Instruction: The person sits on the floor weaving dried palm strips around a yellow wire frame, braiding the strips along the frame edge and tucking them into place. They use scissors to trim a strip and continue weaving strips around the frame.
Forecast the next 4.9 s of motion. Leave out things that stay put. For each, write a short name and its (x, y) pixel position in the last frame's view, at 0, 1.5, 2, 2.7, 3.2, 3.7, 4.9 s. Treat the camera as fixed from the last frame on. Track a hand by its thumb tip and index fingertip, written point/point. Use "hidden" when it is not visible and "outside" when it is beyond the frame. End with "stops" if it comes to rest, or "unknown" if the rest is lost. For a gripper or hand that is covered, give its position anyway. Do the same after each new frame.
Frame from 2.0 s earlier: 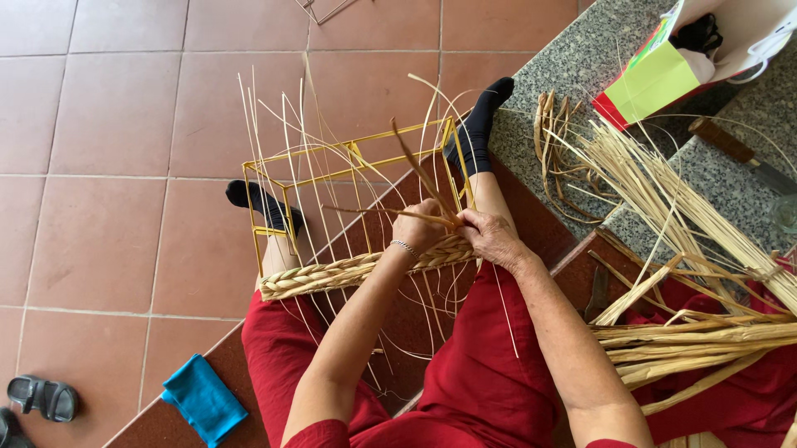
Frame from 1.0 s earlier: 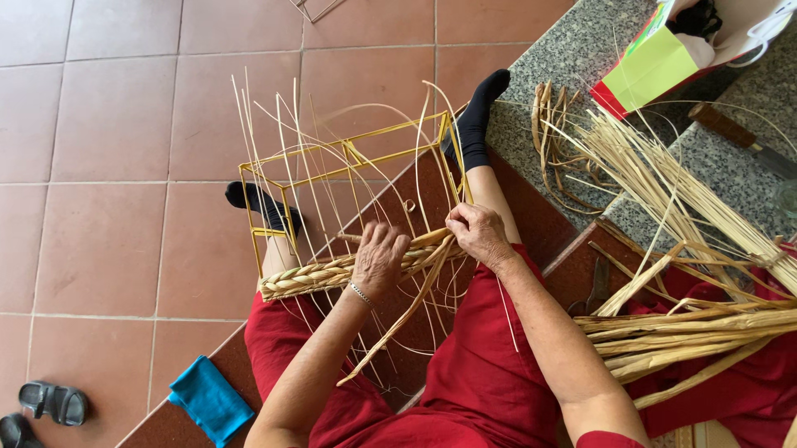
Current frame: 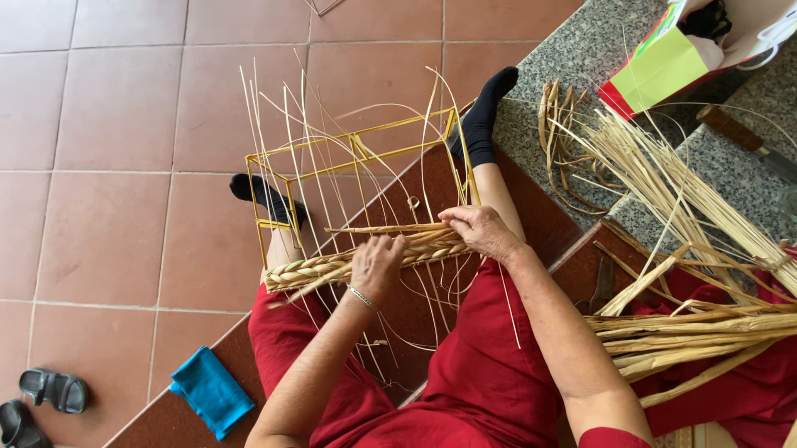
left hand: (388, 256)/(397, 245) (422, 226)/(421, 198) (411, 258)/(414, 252) (369, 252)/(368, 246) (390, 272)/(392, 259) (389, 262)/(388, 258) (430, 204)/(430, 195)
right hand: (449, 224)/(439, 217) (442, 223)/(438, 222) (440, 218)/(444, 221) (439, 214)/(445, 207) (440, 213)/(433, 210) (434, 216)/(427, 202) (437, 232)/(430, 210)

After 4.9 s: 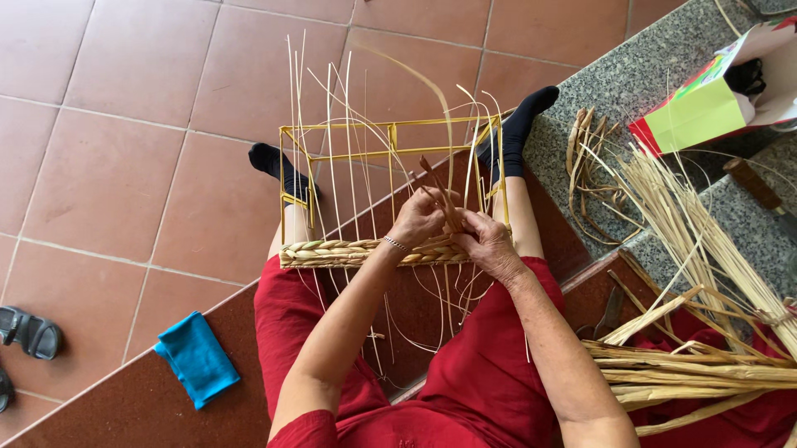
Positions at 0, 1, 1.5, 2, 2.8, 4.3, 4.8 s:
left hand: (450, 207)/(450, 198) (397, 250)/(401, 245) (403, 241)/(395, 242) (393, 114)/(388, 98) (400, 91)/(402, 76) (515, 81)/(516, 68) (497, 56)/(495, 52)
right hand: (453, 236)/(449, 213) (444, 225)/(442, 224) (441, 164)/(437, 158) (431, 160)/(429, 159) (437, 168)/(437, 159) (533, 68)/(526, 77) (554, 47)/(542, 54)

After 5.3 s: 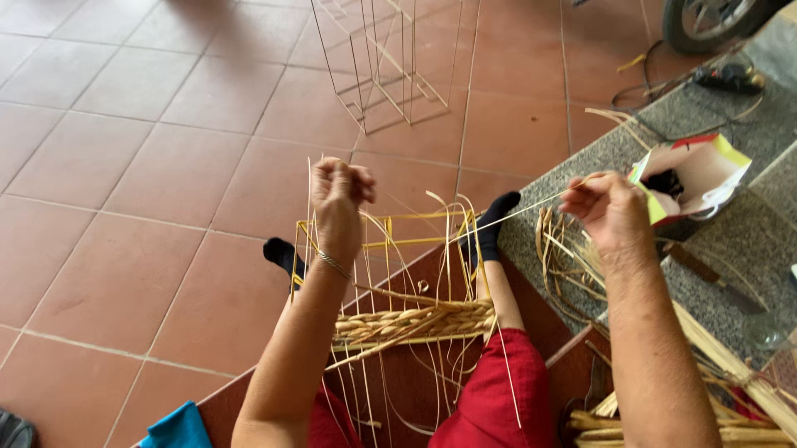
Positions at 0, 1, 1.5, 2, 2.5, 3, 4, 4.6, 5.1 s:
dark metal scissors: (595, 383) (595, 383) (595, 383) (595, 383) (595, 383) (595, 383) (571, 378) (452, 360) (450, 362)
left hand: (340, 161)/(344, 163) (396, 284)/(397, 281) (433, 300)/(429, 298) (425, 297)/(421, 293) (407, 312)/(408, 309) (404, 319)/(405, 317) (415, 320)/(416, 321) stops
right hand: (596, 181)/(590, 178) (622, 229)/(619, 223) (449, 305)/(446, 297) (444, 322)/(443, 320) (435, 316)/(438, 304) (587, 424)/(599, 422) (581, 383)/(551, 374) (456, 345)/(430, 371) (439, 359)/(447, 380)

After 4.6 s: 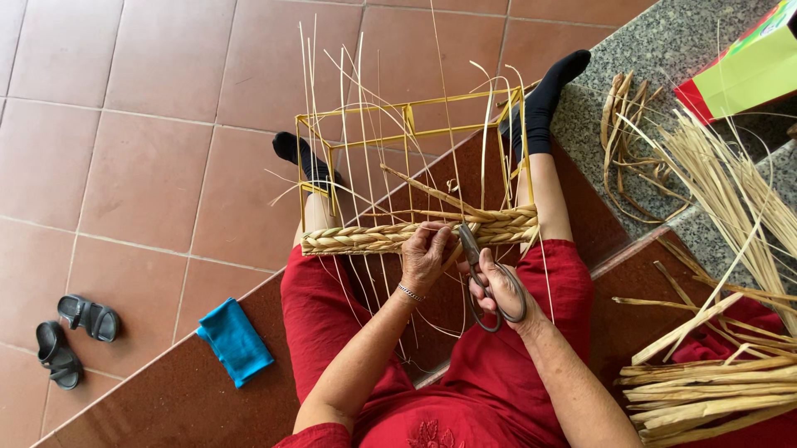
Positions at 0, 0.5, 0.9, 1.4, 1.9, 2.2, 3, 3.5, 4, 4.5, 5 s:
dark metal scissors: (482, 271) (480, 269) (487, 271) (505, 297) (699, 306) (673, 320) (662, 317) stops
thin curved palm strand: hidden hidden hidden (250, 302) (269, 323) (273, 345) (252, 312) stops
short brown palm piece: hidden hidden hidden hidden hidden hidden hidden hidden hidden (441, 256) (420, 254)
left hand: (448, 228)/(449, 226) (443, 224)/(445, 225) (342, 240)/(341, 234) (302, 336)/(296, 324) (305, 348)/(298, 357) (274, 272)/(273, 270) (424, 214)/(427, 204) (423, 231)/(417, 231) (419, 253)/(408, 243) (415, 266)/(418, 263) (406, 265)/(409, 267)
right hand: (488, 250)/(459, 272) (469, 262)/(477, 280) (490, 274)/(471, 273) (530, 294)/(497, 285) (659, 292)/(683, 275) (650, 321)/(697, 305) (477, 212)/(471, 199) (463, 207)/(468, 209) (464, 202)/(462, 189) (575, 231)/(577, 228) (636, 335)/(667, 329)

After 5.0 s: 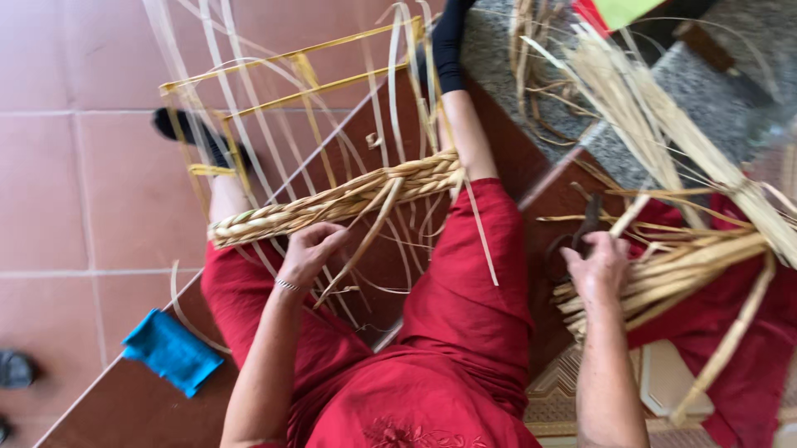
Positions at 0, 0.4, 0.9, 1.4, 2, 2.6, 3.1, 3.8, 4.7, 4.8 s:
dark metal scissors: (584, 236) (615, 236) (408, 266) (405, 247) (603, 232) (579, 250) stops
short brown palm piece: (356, 219) (367, 221) (371, 220) (374, 223) (289, 236) (189, 252) stops
left hand: (343, 234)/(347, 235) (349, 239)/(352, 244) (350, 236)/(356, 240) (351, 238)/(357, 244) (216, 295)/(208, 282) (326, 255)/(321, 254) (334, 239)/(341, 231) (367, 183)/(373, 185) (287, 212)/(278, 211) (282, 207)/(271, 208)
right hand: (567, 252)/(592, 242) (605, 243)/(627, 231) (432, 260)/(401, 260) (410, 244)/(396, 247) (583, 236)/(609, 225) (502, 207)/(496, 200) (393, 177)/(388, 174) (381, 168)/(377, 163) (395, 174)/(395, 162) (451, 181)/(451, 175)

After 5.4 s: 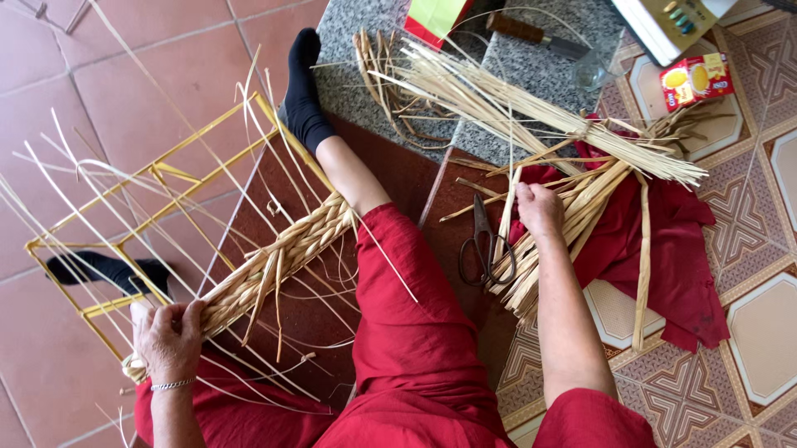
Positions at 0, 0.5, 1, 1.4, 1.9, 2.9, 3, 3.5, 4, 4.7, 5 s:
yellow wire frame with palm braid: (199, 236) (194, 239) (193, 239) (196, 239) (201, 237) (201, 237) (201, 237) (201, 237) (235, 216) (231, 221) (240, 215)
long wide dried palm strip: (511, 205) (555, 189) (505, 200) (500, 210) (535, 207) (404, 308) (402, 309) (346, 347) outside (145, 341) (157, 325)
left hand: (200, 303)/(187, 315) (197, 302)/(185, 315) (194, 303)/(182, 314) (192, 301)/(181, 311) (229, 293)/(214, 281) (363, 267)/(382, 251) (367, 269)/(382, 253) (317, 300)/(332, 287) outside (298, 243)/(288, 233) (302, 236)/(297, 239)
right hand: (511, 188)/(516, 200) (571, 162)/(574, 163) (507, 192)/(506, 195) (507, 190)/(505, 196) (567, 198)/(557, 203) (387, 243)/(375, 222) (371, 246)/(360, 229) (330, 276)/(313, 259) (296, 223)/(291, 215) (307, 238)/(304, 232) (301, 224)/(302, 219)

